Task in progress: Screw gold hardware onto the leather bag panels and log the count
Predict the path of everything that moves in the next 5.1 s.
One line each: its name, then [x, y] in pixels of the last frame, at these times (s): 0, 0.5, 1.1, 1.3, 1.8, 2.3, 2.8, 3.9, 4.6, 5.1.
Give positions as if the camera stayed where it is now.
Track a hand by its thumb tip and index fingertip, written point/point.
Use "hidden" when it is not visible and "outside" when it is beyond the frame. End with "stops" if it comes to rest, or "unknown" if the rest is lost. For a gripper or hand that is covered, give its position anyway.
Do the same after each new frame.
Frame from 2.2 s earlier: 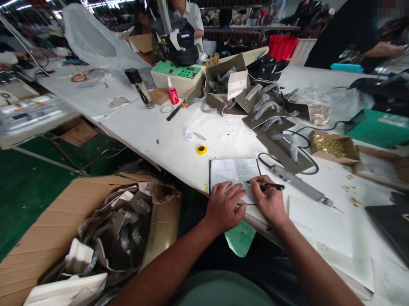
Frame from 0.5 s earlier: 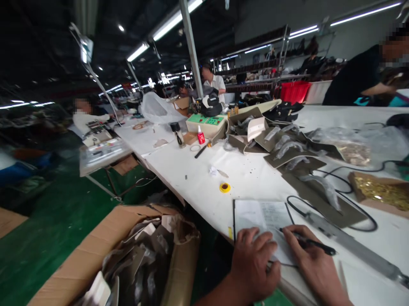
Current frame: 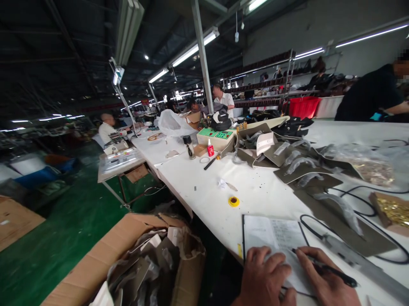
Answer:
black pen: [326, 268] [324, 262] [325, 262] [324, 262] [324, 261] [326, 262] [327, 262] [329, 262] stops
right hand: [300, 261]/[298, 258] [300, 251]/[301, 253] [300, 248]/[302, 255] [299, 247]/[301, 254] [299, 246]/[302, 254] [301, 247]/[304, 255] [302, 247]/[305, 255] [303, 246]/[306, 254] stops

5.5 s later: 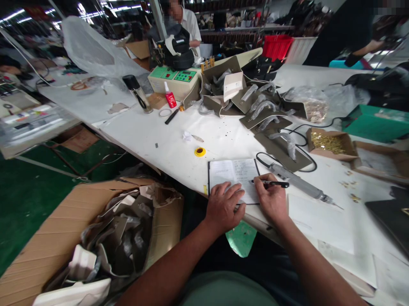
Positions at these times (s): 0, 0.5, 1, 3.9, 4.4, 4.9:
black-covered notebook: [234, 180] [234, 180] [234, 180] [402, 251] [388, 251] [370, 233]
left hand: [244, 205]/[246, 193] [244, 205]/[246, 193] [244, 205]/[245, 193] [297, 261]/[320, 267] [331, 271]/[354, 281] unknown
right hand: [255, 177]/[256, 184] [256, 176]/[257, 182] [258, 176]/[258, 183] outside outside unknown

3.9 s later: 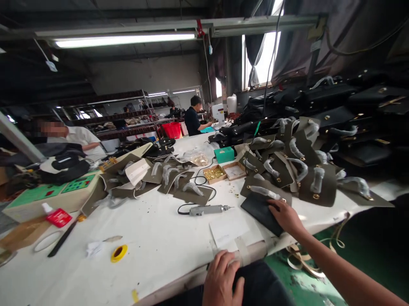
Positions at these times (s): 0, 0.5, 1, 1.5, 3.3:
black-covered notebook: [263, 212] [260, 217] [254, 214] stops
left hand: [234, 279]/[240, 266] [246, 261]/[254, 255] unknown

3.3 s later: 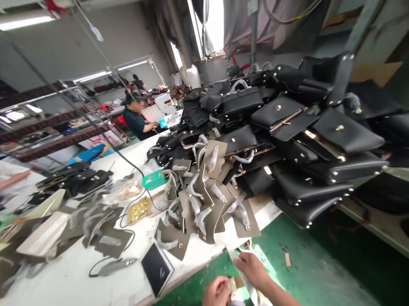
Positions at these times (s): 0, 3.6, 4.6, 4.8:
strip of tape with paper backing: [237, 263] [206, 219] [283, 242] [304, 248]
olive bag panel with cream lining: hidden [212, 232] [268, 266] [267, 252]
right hand: [237, 259]/[245, 269] [202, 219]/[206, 223] [251, 216]/[264, 226] [266, 217]/[275, 229]

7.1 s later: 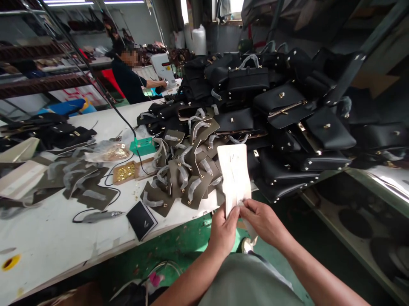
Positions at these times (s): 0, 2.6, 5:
strip of tape with paper backing: [250, 229] [258, 231] outside
olive bag panel with cream lining: [235, 178] hidden outside
olive bag panel with cream lining: [195, 190] [193, 185] [387, 205]
left hand: [240, 206]/[242, 201] [200, 191]/[200, 178] [355, 179]/[331, 177]
right hand: [238, 207]/[242, 218] [253, 224]/[257, 238] outside

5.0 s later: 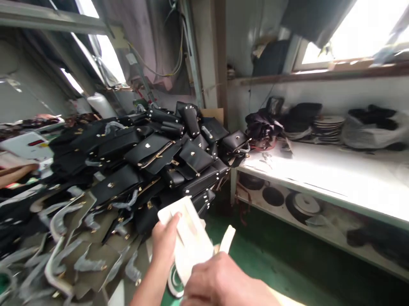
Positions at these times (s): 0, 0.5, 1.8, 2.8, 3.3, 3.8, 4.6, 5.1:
strip of tape with paper backing: [227, 240] [232, 294] outside [249, 263] [250, 247] [182, 283] outside outside
olive bag panel with cream lining: [186, 238] [181, 261] [131, 256] [284, 183] [310, 154] hidden hidden hidden
olive bag panel with cream lining: [91, 265] [91, 265] [91, 265] [91, 265] [91, 265] [91, 265] [84, 277] [77, 285]
left hand: [185, 213]/[183, 214] [179, 240]/[182, 231] [142, 279]/[156, 265] [297, 200]/[287, 192] [248, 247]/[247, 238] [173, 275]/[183, 276] [98, 276]/[91, 279] [70, 280]/[81, 276]
right hand: [191, 279]/[200, 287] [197, 240]/[203, 250] [152, 286]/[167, 297] [237, 280]/[238, 284] [251, 231]/[255, 248] [171, 267]/[178, 254] outside outside

